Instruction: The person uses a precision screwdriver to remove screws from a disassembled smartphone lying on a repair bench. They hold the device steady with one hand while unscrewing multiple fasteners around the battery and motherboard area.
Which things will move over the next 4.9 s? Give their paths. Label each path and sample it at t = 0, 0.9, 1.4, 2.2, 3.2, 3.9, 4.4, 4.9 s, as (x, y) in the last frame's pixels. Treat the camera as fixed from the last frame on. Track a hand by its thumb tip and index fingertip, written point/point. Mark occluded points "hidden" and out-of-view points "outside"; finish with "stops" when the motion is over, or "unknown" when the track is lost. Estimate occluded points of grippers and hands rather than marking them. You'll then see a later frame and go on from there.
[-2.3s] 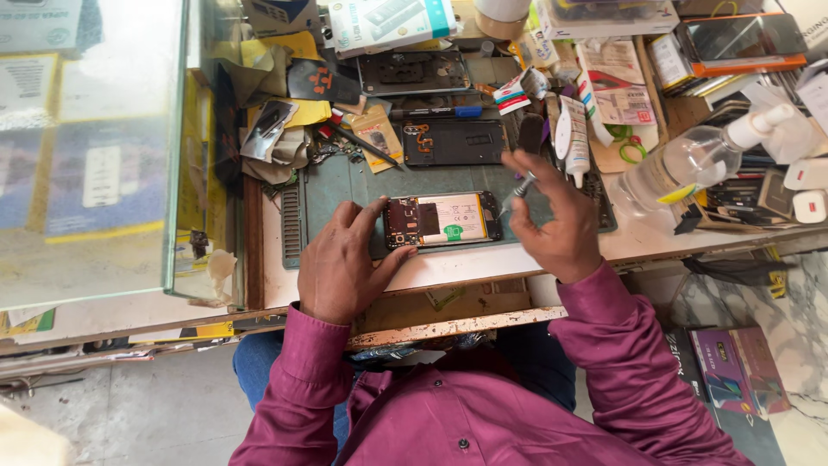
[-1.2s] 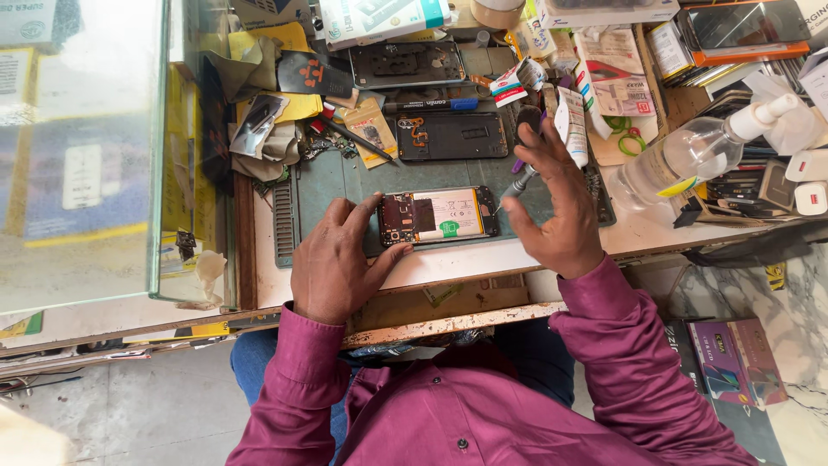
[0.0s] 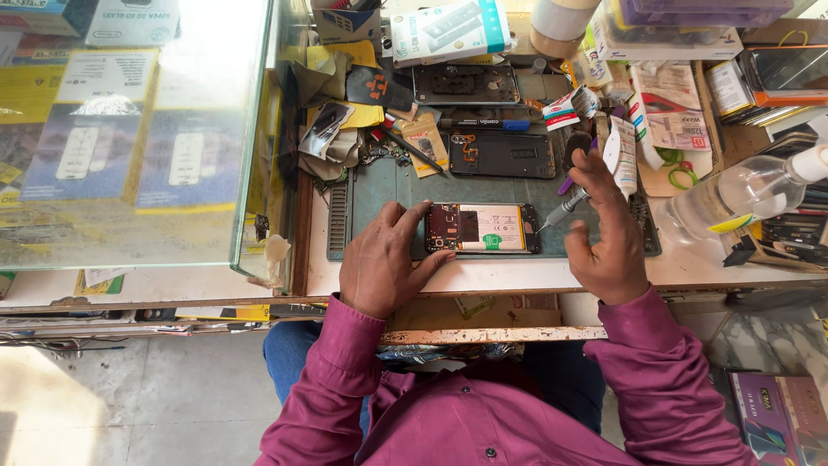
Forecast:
silver precision screwdriver: (565, 207) (561, 195) (575, 184) (568, 118) (562, 169) stops
right hand: (576, 221)/(575, 169) (550, 210)/(571, 152) (561, 198)/(605, 135) (551, 119)/(563, 112) (543, 177)/(569, 131) (537, 180)/(571, 135) (540, 176)/(565, 134) (540, 178)/(554, 134)

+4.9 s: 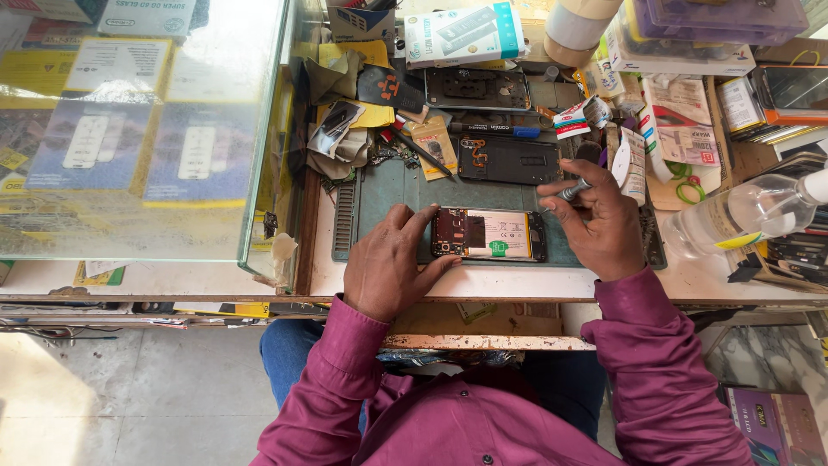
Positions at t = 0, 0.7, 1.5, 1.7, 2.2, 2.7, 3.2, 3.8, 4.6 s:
silver precision screwdriver: (568, 193) (568, 194) (571, 193) (570, 193) (568, 194) (571, 190) (571, 184) (568, 191) (587, 150)
right hand: (550, 201)/(566, 159) (561, 202)/(576, 153) (585, 201)/(581, 146) (587, 203)/(577, 148) (581, 199)/(580, 145) (580, 200)/(587, 137) (573, 196)/(580, 135) (580, 201)/(579, 142) (572, 158)/(601, 111)

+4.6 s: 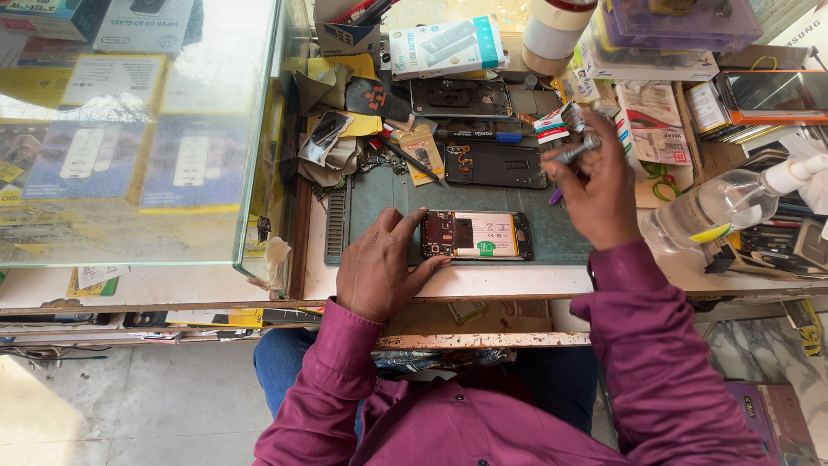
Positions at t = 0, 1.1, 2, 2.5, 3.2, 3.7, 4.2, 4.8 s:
silver precision screwdriver: (567, 155) (573, 181) (560, 205) (553, 207) (554, 203) stops
right hand: (553, 164)/(577, 119) (558, 191)/(583, 159) (534, 214)/(563, 177) (541, 217)/(553, 179) (574, 213)/(561, 164) (576, 213)/(559, 163) (566, 210)/(547, 165) (555, 212)/(552, 168)

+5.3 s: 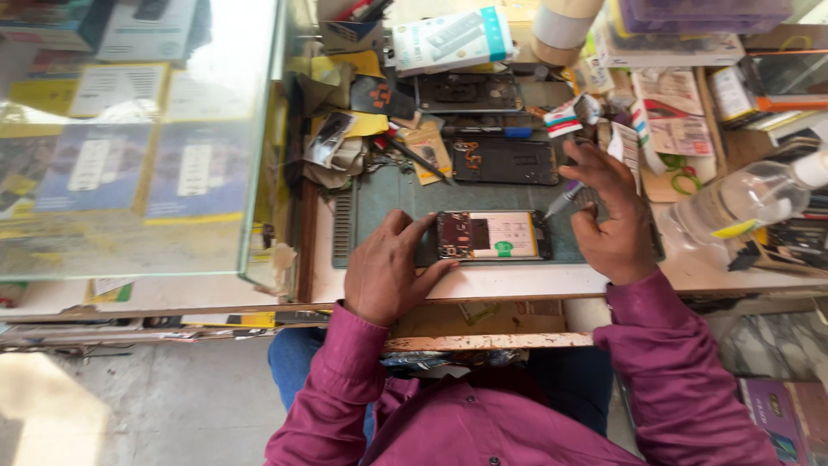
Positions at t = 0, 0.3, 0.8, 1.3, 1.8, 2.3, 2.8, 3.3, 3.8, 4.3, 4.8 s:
silver precision screwdriver: (564, 199) (564, 198) (566, 196) (588, 168) (586, 139) (580, 148) (563, 182) (563, 187) (552, 189) (562, 182) (565, 179)
right hand: (577, 208)/(567, 167) (586, 206)/(567, 158) (554, 208)/(575, 152) (573, 178)/(601, 137) (567, 127)/(578, 125) (562, 146)/(575, 133) (545, 188)/(567, 146) (541, 192)/(565, 155) (536, 203)/(547, 154) (570, 194)/(560, 144) (561, 189)/(567, 137)

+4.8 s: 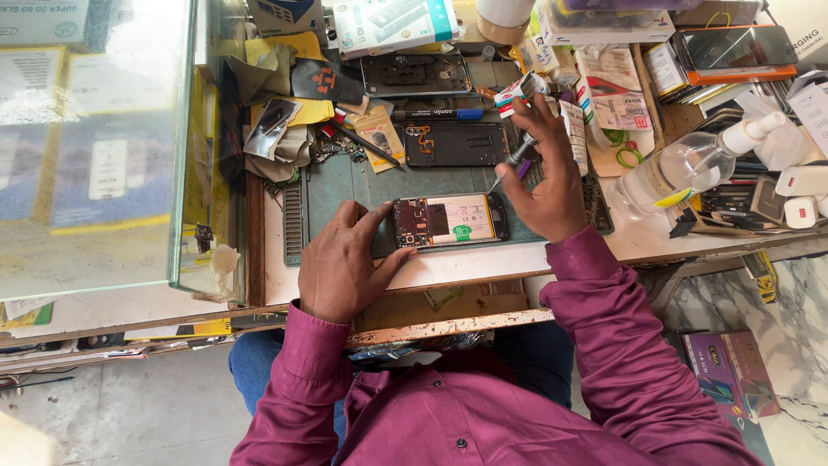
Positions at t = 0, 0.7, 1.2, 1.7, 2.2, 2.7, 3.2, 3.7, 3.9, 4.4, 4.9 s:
silver precision screwdriver: (515, 158) (512, 163) (511, 164) (510, 167) (510, 162) (516, 160) (528, 122) (525, 117) (531, 133) (518, 178) (513, 187)
right hand: (513, 168)/(514, 116) (514, 173)/(517, 119) (521, 169)/(512, 120) (519, 174)/(508, 121) (495, 178)/(510, 118) (508, 172)/(527, 109) (514, 125)/(533, 111) (510, 112)/(528, 106) (513, 137)/(532, 121) (498, 190)/(520, 143) (497, 196)/(512, 152)

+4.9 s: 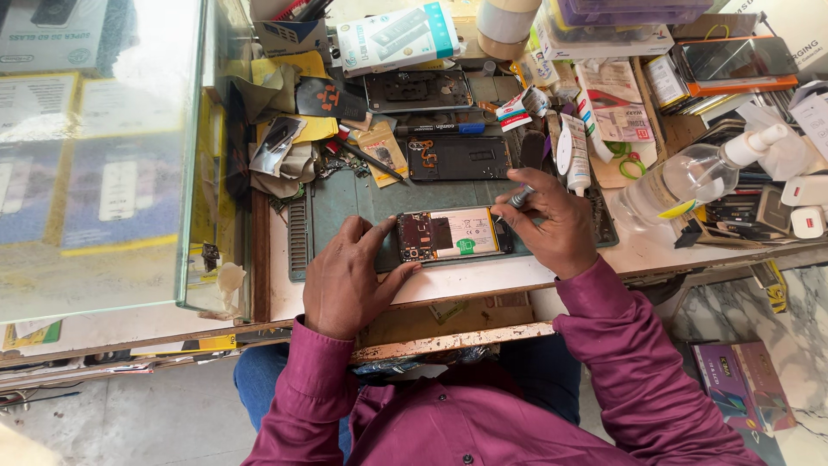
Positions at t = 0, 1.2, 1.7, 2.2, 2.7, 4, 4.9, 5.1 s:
silver precision screwdriver: (516, 201) (514, 196) (519, 192) (514, 193) (516, 197) (519, 193) (531, 134) (532, 136)
right hand: (500, 209)/(514, 167) (527, 208)/(506, 161) (524, 207)/(510, 158) (515, 208)/(508, 158) (515, 206)/(513, 160) (512, 207)/(525, 151) (518, 130)/(525, 127) (523, 131)/(527, 129)

